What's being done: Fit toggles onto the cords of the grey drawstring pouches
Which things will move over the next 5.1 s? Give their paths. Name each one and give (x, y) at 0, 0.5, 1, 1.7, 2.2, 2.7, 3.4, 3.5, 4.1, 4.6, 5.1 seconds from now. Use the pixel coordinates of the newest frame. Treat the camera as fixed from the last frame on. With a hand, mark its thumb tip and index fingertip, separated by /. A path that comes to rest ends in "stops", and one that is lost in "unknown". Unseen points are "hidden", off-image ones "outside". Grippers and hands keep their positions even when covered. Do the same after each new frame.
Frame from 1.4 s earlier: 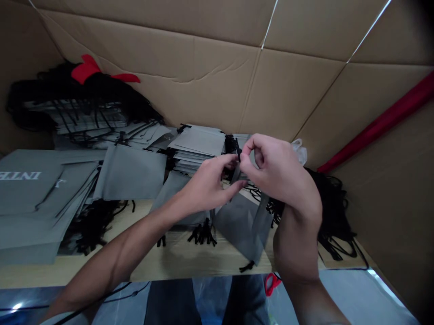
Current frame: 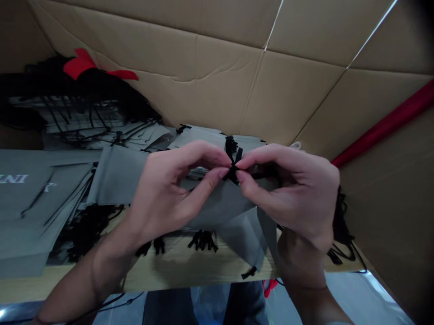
grey drawstring pouch with black cord: (207, 197) (210, 210) (201, 217) (204, 206) (200, 225) (202, 206) (200, 221) (205, 212) (202, 212) (188, 259) (198, 229)
grey INTEX drawstring pouch: (270, 227) (280, 228) (283, 236) (278, 225) (283, 240) (274, 217) (278, 221) (277, 219) (275, 226) (267, 233) (274, 232)
left hand: (228, 172)/(233, 168) (223, 180)/(230, 181) (226, 188)/(226, 188) (223, 189)/(231, 194) (225, 187)/(222, 190) (221, 188)/(225, 195) (231, 176)/(233, 166) (232, 176)/(234, 178) (223, 188)/(224, 196) (225, 192)/(222, 197) (230, 189)/(238, 179)
right hand: (242, 173)/(239, 172) (242, 180)/(240, 183) (235, 188)/(237, 187) (238, 182)/(235, 185) (237, 191)/(239, 190) (243, 179)/(232, 183) (241, 170)/(243, 168) (241, 170)/(242, 169) (239, 192)/(239, 190) (231, 196)/(235, 190) (233, 185)/(247, 176)

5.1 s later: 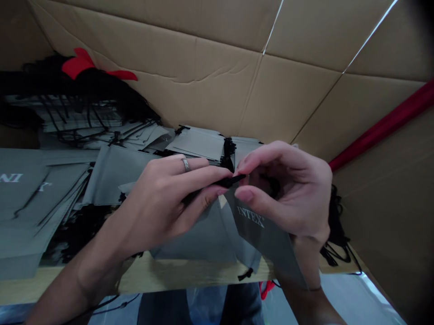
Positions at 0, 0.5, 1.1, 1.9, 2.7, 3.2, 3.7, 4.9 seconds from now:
grey drawstring pouch with black cord: (193, 230) (196, 216) (193, 217) (207, 225) (185, 240) (206, 239) (215, 232) (255, 248)
left hand: (226, 191)/(234, 180) (221, 187)/(221, 186) (220, 189)/(223, 185) (219, 184)/(217, 197) (217, 185)/(215, 198) (217, 172)/(218, 188) (229, 179)/(215, 203) (223, 167)/(223, 170)
right hand: (229, 187)/(242, 178) (229, 180)/(237, 168) (233, 177)/(233, 170) (221, 192)/(226, 189) (223, 192)/(228, 181) (237, 179)/(246, 184) (230, 177)/(232, 181) (230, 168)/(235, 170)

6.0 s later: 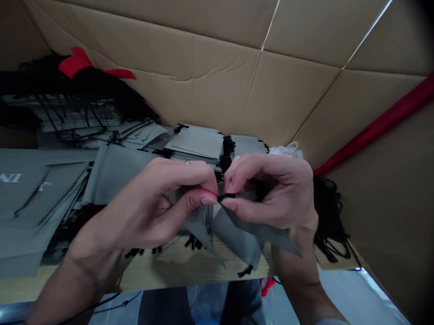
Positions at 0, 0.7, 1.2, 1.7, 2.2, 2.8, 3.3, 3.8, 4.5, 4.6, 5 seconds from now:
grey drawstring pouch with black cord: (193, 221) (194, 226) (179, 252) (169, 264) (174, 278) (223, 217) (196, 217) (175, 262) (188, 253) (190, 244) (211, 221)
grey INTEX drawstring pouch: (264, 227) (270, 233) (264, 241) (270, 228) (269, 241) (275, 226) (286, 231) (239, 288) (277, 252) (266, 246) (267, 263)
left hand: (225, 195)/(206, 211) (220, 193)/(220, 203) (213, 201)/(197, 220) (217, 193)/(205, 216) (218, 226)/(202, 256) (222, 183)/(220, 184) (221, 176)/(219, 183) (205, 139)/(201, 152) (229, 187)/(223, 174) (223, 174)/(219, 164) (221, 166)/(220, 159)
right hand: (222, 202)/(233, 199) (224, 198)/(229, 196) (223, 212)/(224, 206) (222, 211)/(229, 202) (228, 240)/(226, 210) (224, 188)/(240, 164) (236, 182)/(242, 175) (143, 246)/(171, 239) (216, 192)/(218, 187) (233, 191)/(231, 174) (239, 184)/(252, 174)

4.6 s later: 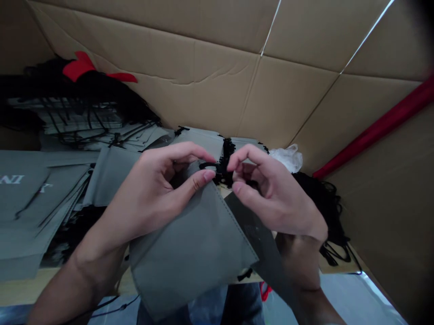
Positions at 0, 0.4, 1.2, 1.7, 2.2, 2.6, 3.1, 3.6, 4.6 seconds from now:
grey drawstring pouch with black cord: (190, 246) (210, 223) (232, 255) (232, 256) (232, 257) (239, 261) (214, 241) (206, 228) (221, 224)
grey INTEX drawstring pouch: (264, 248) (265, 265) hidden hidden hidden (246, 206) (247, 227) (251, 232) (257, 242)
left hand: (223, 176)/(218, 167) (220, 169)/(220, 161) (227, 164)/(225, 163) (227, 162)/(222, 164) (229, 164)/(223, 165) (230, 168)/(219, 165) (234, 173)/(223, 172) (213, 173)/(222, 182) (211, 169)/(222, 178)
right hand: (232, 193)/(230, 176) (238, 186)/(251, 176) (233, 178)/(245, 187) (230, 181)/(249, 184) (225, 184)/(251, 184) (239, 179)/(235, 184) (228, 177)/(226, 179) (232, 180)/(230, 181) (228, 179)/(229, 175)

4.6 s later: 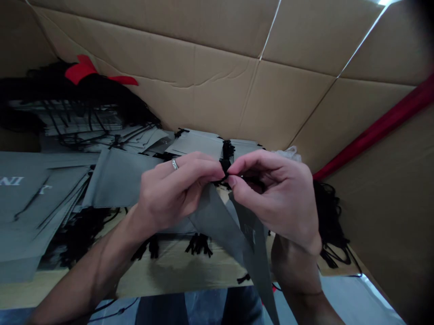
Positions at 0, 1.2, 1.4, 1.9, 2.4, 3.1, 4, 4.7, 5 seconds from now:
grey drawstring pouch with black cord: (220, 226) (235, 255) (233, 250) (222, 236) (213, 262) (184, 267) (165, 277) (205, 221) (190, 245)
grey INTEX drawstring pouch: (256, 244) (263, 250) (262, 250) (250, 252) (257, 252) (264, 245) (261, 241) (274, 240) (260, 240)
left hand: (211, 171)/(222, 180) (221, 168)/(217, 174) (216, 174)/(224, 176) (215, 189)/(223, 187) (216, 183)/(217, 189) (233, 186)/(211, 203) (219, 204)/(205, 222) (212, 186)/(218, 194) (222, 181)/(214, 199)
right hand: (228, 181)/(229, 177) (220, 182)/(224, 176) (225, 177)/(227, 172) (225, 183)/(226, 181) (227, 189)/(229, 187) (238, 182)/(239, 175) (222, 203)/(227, 203) (220, 187)/(219, 186) (222, 181)/(228, 181)

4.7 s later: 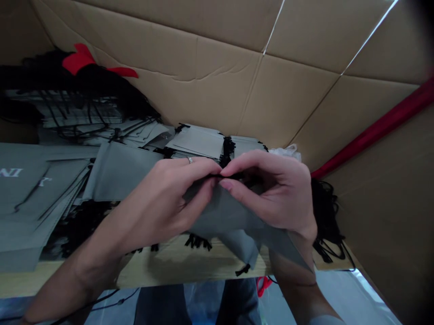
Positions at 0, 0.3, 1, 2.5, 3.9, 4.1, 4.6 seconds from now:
grey drawstring pouch with black cord: (207, 215) (192, 237) (202, 241) (176, 218) (191, 228) (194, 216) (192, 205)
grey INTEX drawstring pouch: (275, 233) (261, 233) (266, 236) (263, 234) (265, 228) (261, 231) (265, 235)
left hand: (214, 181)/(220, 189) (224, 176)/(216, 193) (224, 172)/(233, 166) (214, 182)/(212, 193) (227, 177)/(224, 175) (226, 177)/(226, 174) (224, 173)/(231, 168)
right hand: (222, 182)/(222, 180) (224, 176)/(230, 175) (229, 178)/(233, 180) (220, 182)/(220, 185) (218, 182)/(230, 171) (220, 182)/(232, 172) (220, 175)/(233, 174)

